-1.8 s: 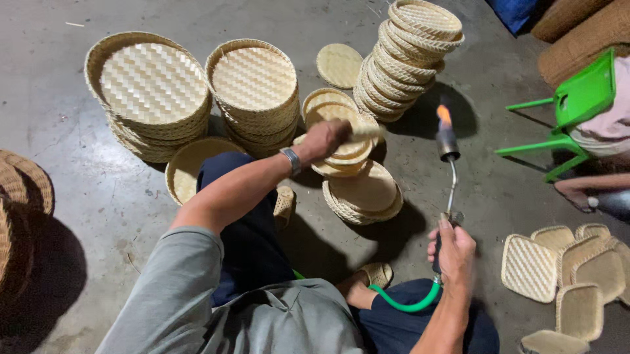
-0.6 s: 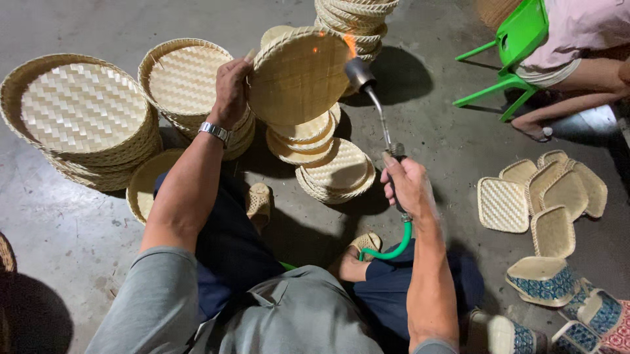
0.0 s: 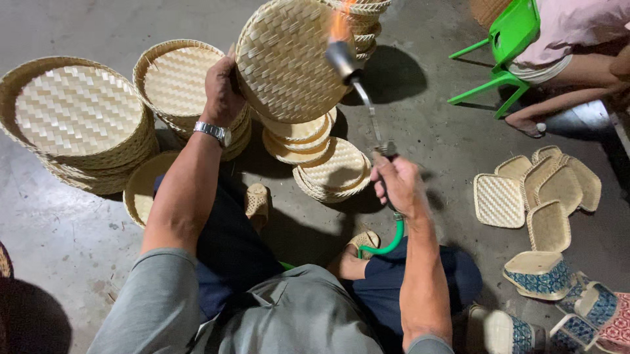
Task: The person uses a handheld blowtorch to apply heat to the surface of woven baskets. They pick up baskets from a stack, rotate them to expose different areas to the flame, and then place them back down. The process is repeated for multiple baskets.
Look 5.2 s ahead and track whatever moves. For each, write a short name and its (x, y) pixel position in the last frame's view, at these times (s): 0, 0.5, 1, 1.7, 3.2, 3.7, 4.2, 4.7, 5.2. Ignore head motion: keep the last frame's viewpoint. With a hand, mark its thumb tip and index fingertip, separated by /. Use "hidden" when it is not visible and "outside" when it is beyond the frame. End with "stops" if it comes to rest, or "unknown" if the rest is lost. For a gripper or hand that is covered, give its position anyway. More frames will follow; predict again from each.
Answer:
blowtorch with green hose: (379, 140) (388, 153) (365, 146) (393, 150) (381, 123) (367, 157) (350, 158) (350, 158) (371, 156)
round woven bamboo tray: (293, 60) (280, 52) (286, 53) (284, 46) (331, 145) (303, 92) (290, 61) (261, 48) (267, 50)
left hand: (233, 49)/(249, 49) (216, 48)/(233, 39) (222, 51)/(240, 40) (216, 47)/(235, 36) (313, 129)/(316, 105) (269, 80)/(273, 81) (238, 64)/(248, 67) (203, 57)/(217, 57) (199, 45)/(200, 58)
right hand: (379, 158)/(376, 178) (388, 170)/(383, 185) (370, 163)/(368, 180) (398, 168)/(388, 174) (364, 153)/(373, 143) (373, 169)/(369, 184) (349, 180)/(349, 186) (350, 179)/(352, 190) (373, 171)/(376, 185)

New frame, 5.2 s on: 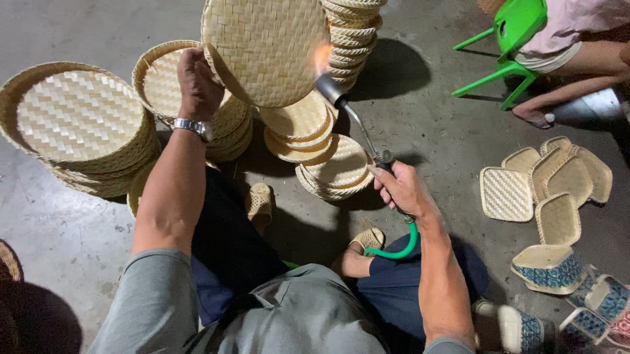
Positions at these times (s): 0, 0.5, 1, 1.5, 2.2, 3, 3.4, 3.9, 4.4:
blowtorch with green hose: (374, 152) (386, 148) (384, 145) (370, 157) (377, 146) (375, 149) (387, 154) (415, 147) (426, 140)
round woven bamboo tray: (266, 47) (272, 66) (280, 86) (282, 83) (284, 92) (294, 54) (266, 39) (69, 167) (184, 207)
left hand: (198, 45)/(199, 58) (208, 53)/(214, 59) (234, 67)/(240, 73) (242, 60)/(243, 75) (267, 71)/(266, 78) (245, 54)/(246, 57) (222, 44)/(230, 40) (135, 199)/(127, 195) (227, 245)/(225, 234)
right hand: (376, 168)/(380, 181) (384, 166)/(386, 183) (382, 160)/(383, 177) (369, 166)/(372, 183) (381, 164)/(381, 180) (373, 169)/(372, 183) (385, 176)/(387, 190) (412, 166)/(412, 174) (421, 165)/(422, 178)

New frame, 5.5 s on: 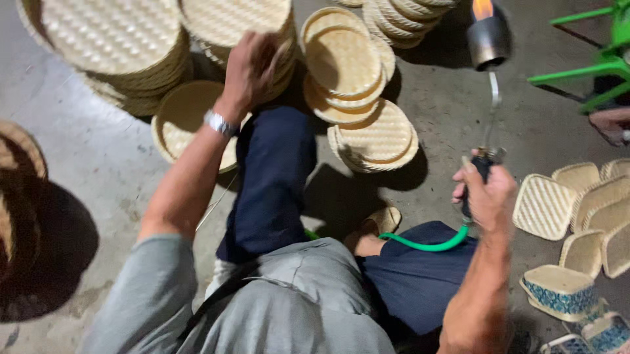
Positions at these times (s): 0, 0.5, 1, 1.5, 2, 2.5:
blowtorch with green hose: (488, 136) (493, 150) (478, 154) (478, 148) (475, 150) (420, 144)
small round woven bamboo tray: (343, 61) (343, 61) (341, 65) (335, 89) (345, 79) (373, 30)
left hand: (279, 53)/(275, 41) (322, 85)/(320, 86) (314, 94)/(306, 97) (303, 98)/(300, 102) (307, 87)/(295, 68) (323, 34)/(318, 28)
right hand: (465, 164)/(469, 154) (460, 168)/(467, 165) (449, 180)/(456, 173) (450, 176)/(455, 170) (448, 170)/(454, 168) (416, 171)/(416, 183)

